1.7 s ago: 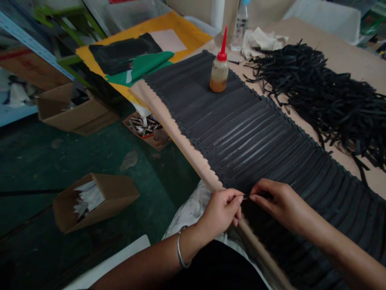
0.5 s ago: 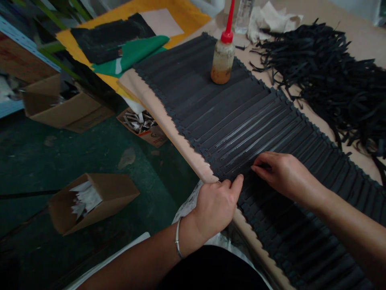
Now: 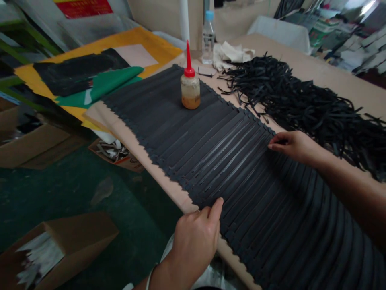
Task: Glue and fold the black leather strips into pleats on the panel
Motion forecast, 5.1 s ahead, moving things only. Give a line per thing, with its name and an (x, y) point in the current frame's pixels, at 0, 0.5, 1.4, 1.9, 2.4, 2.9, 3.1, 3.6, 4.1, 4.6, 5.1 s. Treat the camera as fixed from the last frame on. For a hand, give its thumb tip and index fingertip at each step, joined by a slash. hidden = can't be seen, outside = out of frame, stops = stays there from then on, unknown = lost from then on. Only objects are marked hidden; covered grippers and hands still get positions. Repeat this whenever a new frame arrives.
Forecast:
black leather strip: (247, 169) (245, 167) (250, 159) hidden hidden hidden hidden hidden hidden hidden hidden
black leather strip: hidden hidden hidden (309, 150) (337, 163) (320, 245) (311, 265) (275, 220) (234, 227) (218, 206) (218, 196)
right hand: (269, 147)/(270, 147) (264, 145)/(266, 145) (293, 126)/(294, 127) (310, 151)/(312, 156) (343, 173)/(346, 181) outside (310, 279)/(304, 258) (302, 219)/(297, 221) (234, 233)/(232, 233) (221, 203)/(222, 205) (220, 193)/(220, 194)

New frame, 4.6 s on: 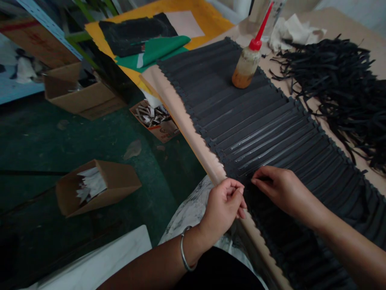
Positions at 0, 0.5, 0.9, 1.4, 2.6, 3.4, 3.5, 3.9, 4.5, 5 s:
black leather strip: (251, 183) (251, 174) (260, 169) (276, 157) (276, 153) hidden hidden hidden hidden hidden
black leather strip: (364, 205) (364, 205) (364, 205) (364, 205) (364, 205) (354, 221) (357, 219) (320, 234) (263, 204) (248, 169)
left hand: (245, 188)/(244, 191) (236, 192)/(243, 184) (236, 191)/(244, 177) (232, 191)/(243, 178) (232, 188)/(244, 175) (265, 223)/(264, 216) (287, 238)/(282, 229) (299, 253)/(291, 250) (255, 208)/(250, 216) (226, 184)/(230, 185)
right hand: (254, 181)/(253, 184) (254, 173)/(252, 174) (266, 167)/(266, 170) (302, 143)/(305, 144) (308, 133)/(310, 135) (311, 243)/(311, 245) (310, 241)/(305, 245) (312, 259)/(293, 254) (267, 203)/(263, 207) (252, 168)/(251, 170)

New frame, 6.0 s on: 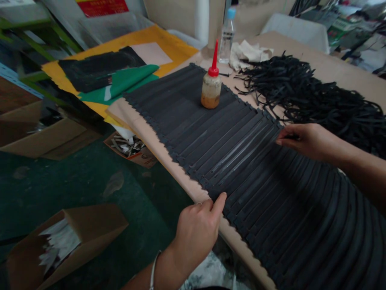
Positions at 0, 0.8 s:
right hand: (278, 143)/(278, 144) (276, 135)/(278, 136)

